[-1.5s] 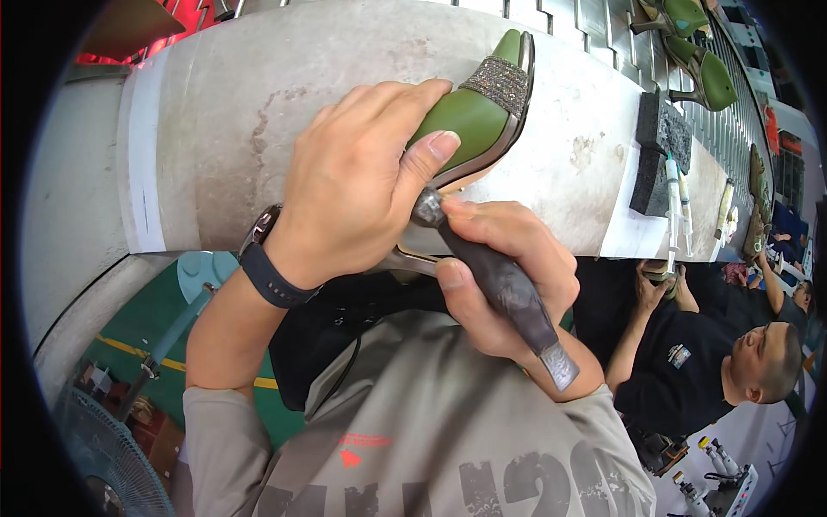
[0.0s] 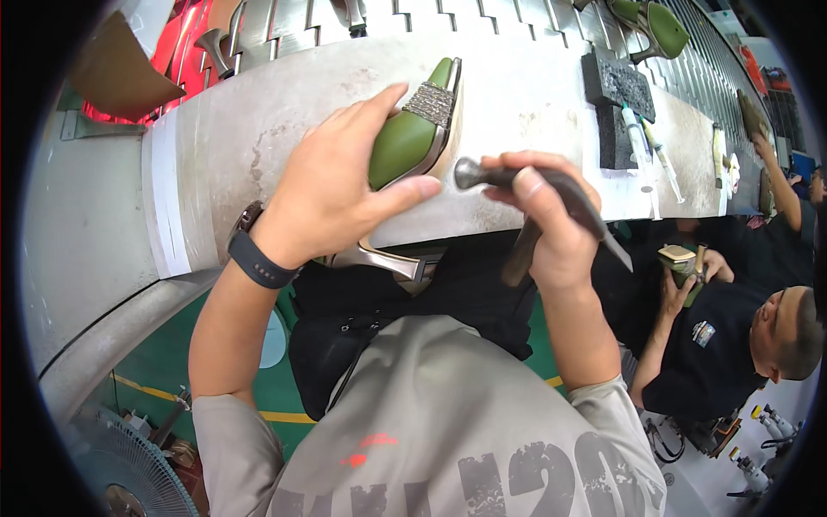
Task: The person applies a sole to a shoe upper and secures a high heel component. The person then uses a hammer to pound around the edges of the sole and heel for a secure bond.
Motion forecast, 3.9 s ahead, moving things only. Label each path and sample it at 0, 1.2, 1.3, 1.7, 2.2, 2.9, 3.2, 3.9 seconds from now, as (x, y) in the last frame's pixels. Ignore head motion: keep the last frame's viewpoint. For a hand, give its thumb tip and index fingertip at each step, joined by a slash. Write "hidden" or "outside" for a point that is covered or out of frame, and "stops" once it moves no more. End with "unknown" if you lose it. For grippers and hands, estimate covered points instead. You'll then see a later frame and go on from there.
green high-heeled shoe with rhinestone strap: (394, 158) (401, 151) (404, 152) (409, 152) (404, 154) (362, 192) (349, 218) (307, 193)
cobbler's hammer: (549, 200) (540, 105) (540, 188) (527, 189) (553, 74) (650, 409) (639, 364) (476, 282)
left hand: (421, 168)/(408, 83) (430, 179)/(433, 60) (433, 176)/(429, 57) (434, 184)/(422, 81) (434, 183)/(425, 78) (480, 215)/(500, 90) (445, 241)/(483, 151) (393, 239)/(332, 204)
right hand: (513, 173)/(501, 154) (507, 87)/(508, 73) (493, 167)/(506, 128) (480, 179)/(490, 141) (510, 47)/(499, 49) (630, 464)/(673, 341) (579, 425)/(597, 270) (430, 282)/(421, 257)

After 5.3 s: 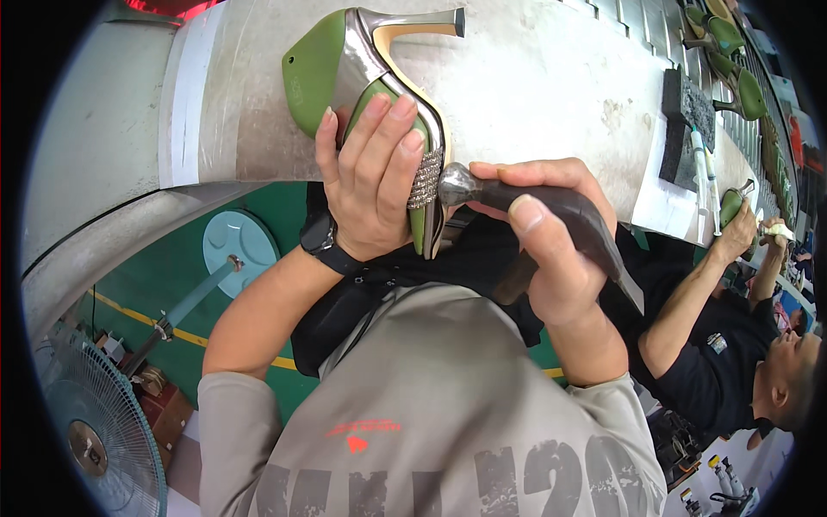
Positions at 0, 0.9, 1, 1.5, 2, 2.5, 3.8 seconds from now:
green high-heeled shoe with rhinestone strap: (375, 110) (360, 101) (361, 100) (359, 99) (367, 104) (369, 106) (383, 112)
cobbler's hammer: (549, 217) (552, 149) (564, 139) (604, 243) (502, 313) (545, 176) (482, 1)
left hand: (459, 188)/(416, 127) (457, 187)/(418, 127) (464, 189)/(409, 123) (439, 163)/(420, 123) (465, 193)/(422, 129) (426, 183)/(426, 163) (411, 161)/(392, 37)
right hand: (516, 200)/(508, 167) (517, 125)/(509, 106) (547, 102)/(529, 79) (624, 276)/(608, 191) (455, 305)/(456, 274) (520, 190)/(522, 149) outside

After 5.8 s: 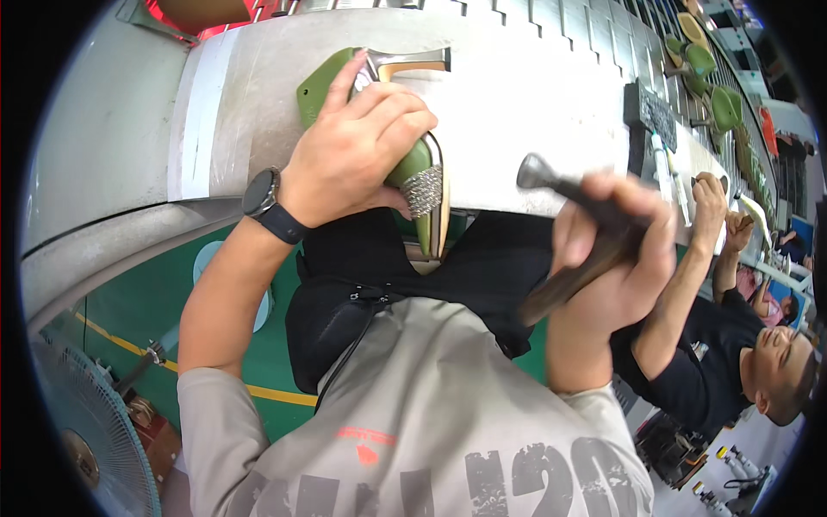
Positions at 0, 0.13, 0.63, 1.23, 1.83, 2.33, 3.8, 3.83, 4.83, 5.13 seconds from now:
green high-heeled shoe with rhinestone strap: (385, 136) (387, 130) (383, 105) outside outside stops
cobbler's hammer: (601, 226) (531, 227) (573, 147) stops
green shoe upper on a last with rhinestone strap: hidden hidden hidden outside outside outside (359, 89) (363, 90) (358, 116) (359, 113)
tan sole with high heel: hidden hidden outside outside outside outside (575, 45) (565, 38) (479, 62) (493, 74)
left hand: (395, 189)/(434, 120) (402, 188)/(441, 117) (253, 54)/(406, 36) (400, 144)/(393, 133) outside outside (358, 200)/(371, 186) (362, 204)/(374, 191) (384, 211)/(378, 187) (385, 206)/(380, 182)
right hand: (658, 212)/(622, 198) (547, 192)/(518, 189) (469, 194)/(502, 115) outside (509, 21)/(500, 28) (507, 23)/(491, 34) (486, 56)/(489, 58) (480, 53)/(484, 54) (522, 78)/(486, 115) (487, 95)/(494, 99)

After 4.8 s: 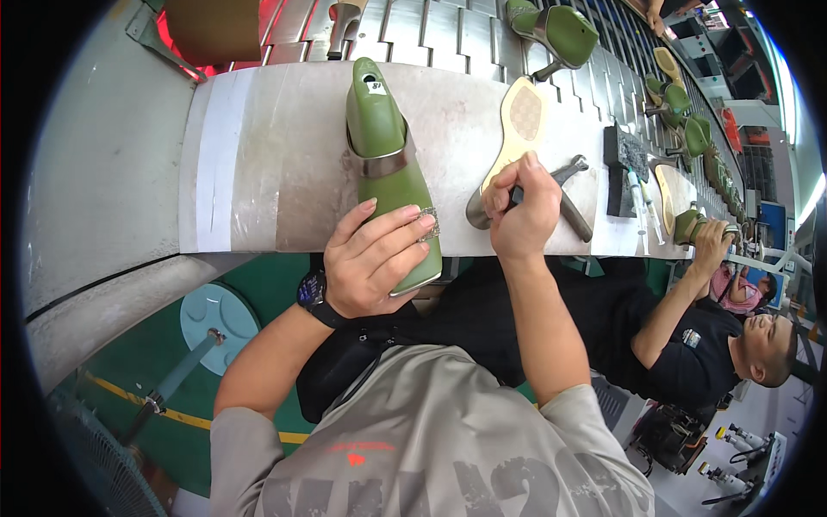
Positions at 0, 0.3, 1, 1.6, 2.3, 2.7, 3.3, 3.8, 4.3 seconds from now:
green shoe upper on a last with rhinestone strap: (388, 174) (389, 172) (446, 170) (510, 253) (514, 269) (518, 279) (534, 212) (521, 289) (487, 277)
tan sole with high heel: (514, 145) (519, 150) (513, 271) (575, 316) (587, 344) (591, 339) (612, 249) (590, 368) (534, 364)
left hand: (420, 261)/(422, 243) (419, 256)/(424, 238) (511, 147)/(496, 104) (580, 209)/(585, 169) (605, 330)/(593, 206) (581, 227)/(602, 206) (612, 190)/(609, 117) (552, 294)/(543, 259) (502, 261)/(461, 248)
right hand: (534, 148)/(504, 177) (504, 160)/(507, 161) (506, 273)/(489, 259) (552, 294)/(509, 298) (554, 304)/(508, 302) (558, 303)/(512, 303) (617, 213)/(566, 212) (526, 338)/(499, 343) (466, 355)/(489, 353)

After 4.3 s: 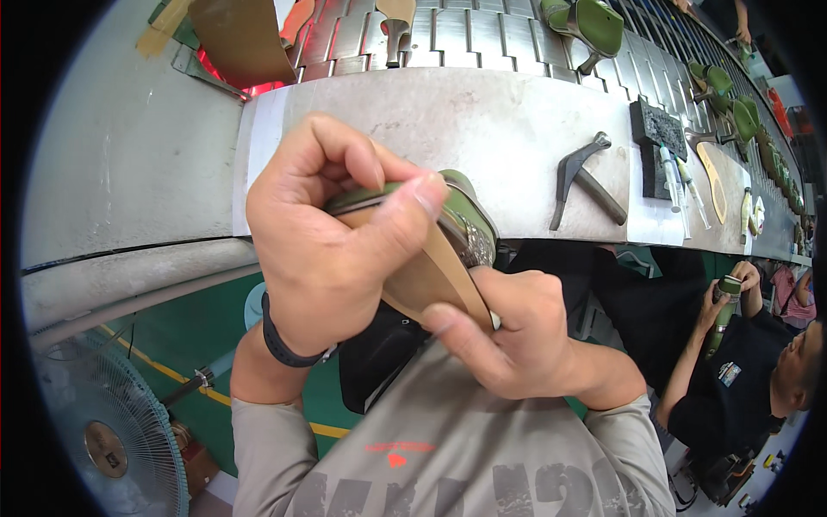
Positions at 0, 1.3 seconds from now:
green shoe upper on a last with rhinestone strap: (446, 226) (459, 141)
tan sole with high heel: (426, 278) (514, 136)
left hand: (429, 195)/(381, 180) (504, 175)/(491, 73)
right hand: (429, 306)/(461, 312) (533, 147)/(506, 145)

